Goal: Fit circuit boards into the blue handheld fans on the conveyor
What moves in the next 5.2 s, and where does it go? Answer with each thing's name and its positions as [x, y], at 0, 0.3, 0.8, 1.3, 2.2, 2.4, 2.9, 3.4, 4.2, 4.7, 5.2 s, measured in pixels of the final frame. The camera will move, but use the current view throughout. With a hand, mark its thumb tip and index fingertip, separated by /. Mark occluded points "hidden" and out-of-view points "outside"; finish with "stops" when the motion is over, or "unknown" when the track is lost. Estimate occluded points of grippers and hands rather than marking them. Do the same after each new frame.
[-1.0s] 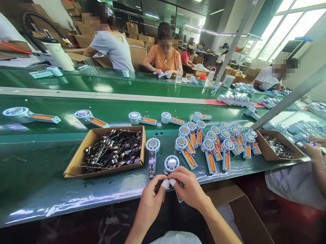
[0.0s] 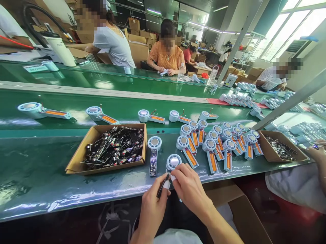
blue handheld fan: [176, 172] [176, 177] [176, 177] [175, 177] [175, 177] [175, 176] [175, 177] [175, 174] [170, 176] [172, 183] [173, 176]
black circuit board: [162, 186] [159, 183] [160, 182] [160, 184] [161, 182] [162, 183] [163, 183] [189, 197] [192, 178] [178, 187] [176, 187]
left hand: [166, 185]/[168, 176] [165, 181]/[170, 176] [161, 182]/[165, 169] [152, 191]/[170, 178] [163, 183]/[165, 176] [164, 184]/[167, 178] [162, 187]/[170, 179] [164, 185]/[170, 173] [172, 176]/[167, 171] [169, 185]/[168, 175] [171, 179]/[167, 173]
right hand: [175, 176]/[169, 178] [174, 175]/[167, 175] [184, 176]/[175, 170] [176, 171]/[177, 168] [170, 176]/[169, 177] [175, 177]/[169, 178] [171, 178]/[165, 179] [175, 177]/[174, 177] [187, 177]/[184, 175] [172, 186]/[183, 203] [175, 195]/[175, 182]

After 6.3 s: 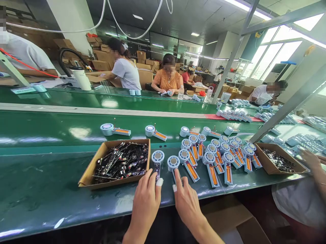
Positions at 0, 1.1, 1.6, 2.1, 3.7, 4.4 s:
blue handheld fan: [175, 171] [169, 116] [198, 127] stops
blue handheld fan: [157, 167] [166, 122] [186, 127] stops
blue handheld fan: [114, 130] [114, 130] [114, 130] hidden [165, 179] [163, 190]
blue handheld fan: [155, 133] [155, 133] [157, 129] hidden [180, 173] [180, 173]
black circuit board: hidden hidden hidden hidden [124, 161] [150, 195]
left hand: [159, 182]/[160, 176] [162, 188]/[164, 181] unknown
right hand: [178, 188]/[173, 172] [170, 128]/[172, 125] [159, 140]/[159, 137] unknown

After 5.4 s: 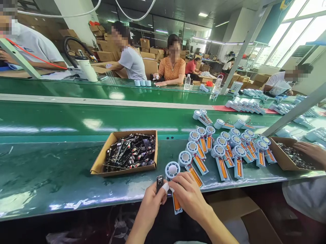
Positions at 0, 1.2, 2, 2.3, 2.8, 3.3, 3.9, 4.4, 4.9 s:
blue handheld fan: [174, 184] [174, 180] [170, 178] [172, 180] stops
black circuit board: [160, 184] [167, 186] [164, 188] stops
left hand: [169, 182]/[167, 190] [166, 192]/[169, 188] [165, 189]/[171, 186] [165, 185]/[170, 183] [162, 188]/[164, 188] [161, 189]/[164, 187] [165, 187]/[165, 184] [162, 191]/[166, 181] [162, 186]/[168, 181]
right hand: [174, 186]/[167, 185] [176, 182]/[169, 184] [172, 185]/[168, 187] [179, 180]/[176, 176] [178, 177]/[172, 178] [171, 180]/[165, 181] [172, 180]/[167, 182] [171, 181]/[168, 184] [169, 179]/[164, 182]

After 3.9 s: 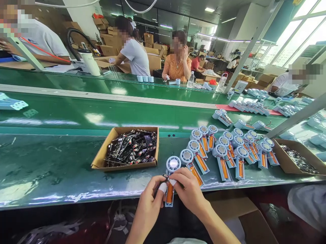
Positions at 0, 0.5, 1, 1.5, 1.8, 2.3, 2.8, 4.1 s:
black circuit board: [164, 184] [163, 186] [163, 184] [158, 184] [159, 185] [159, 181] [161, 184] [182, 201]
left hand: [165, 185]/[165, 182] [162, 189]/[166, 179] [162, 184]/[168, 179] [159, 185]/[164, 174] [160, 183]/[166, 173] [158, 186]/[171, 180] [159, 187]/[165, 177] [164, 192]/[170, 181]
right hand: [172, 178]/[167, 180] [171, 179]/[168, 183] [170, 178]/[164, 180] [185, 184]/[173, 185] [181, 187]/[168, 191] [177, 175]/[172, 177] [172, 178]/[168, 183] [175, 185]/[173, 181]

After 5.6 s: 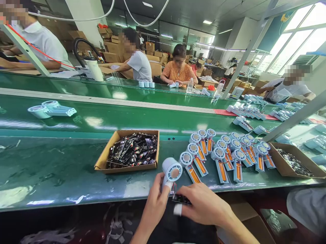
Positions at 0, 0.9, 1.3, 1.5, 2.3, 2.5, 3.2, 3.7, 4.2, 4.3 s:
black circuit board: [182, 199] [181, 194] [178, 192] [182, 191] [175, 191] [181, 185] [183, 185] [180, 187] [175, 183] [172, 184]
right hand: [178, 201]/[179, 202] [177, 189]/[182, 202] [176, 195]/[173, 187] [179, 193]/[175, 183] [184, 199]/[176, 183] [187, 192]/[181, 177] [187, 195]/[184, 178] [188, 199]/[185, 180] [182, 195]/[175, 172] [177, 197]/[172, 172]

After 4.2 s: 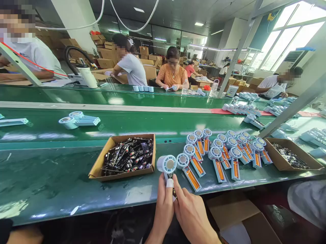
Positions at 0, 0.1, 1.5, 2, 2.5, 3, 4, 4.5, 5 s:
blue handheld fan: [169, 176] [166, 176] [162, 169] stops
blue handheld fan: [187, 170] [187, 170] [185, 167] [185, 186] [184, 188] [185, 187] [182, 186] stops
black circuit board: [172, 186] [169, 187] [155, 178] stops
right hand: [179, 197]/[171, 174] [175, 200]/[168, 175] [188, 174]/[183, 172] [190, 180]/[188, 177] [191, 186]/[183, 187] [191, 189]/[186, 193] [183, 185]/[175, 187] [181, 184]/[174, 187] [180, 183]/[174, 186]

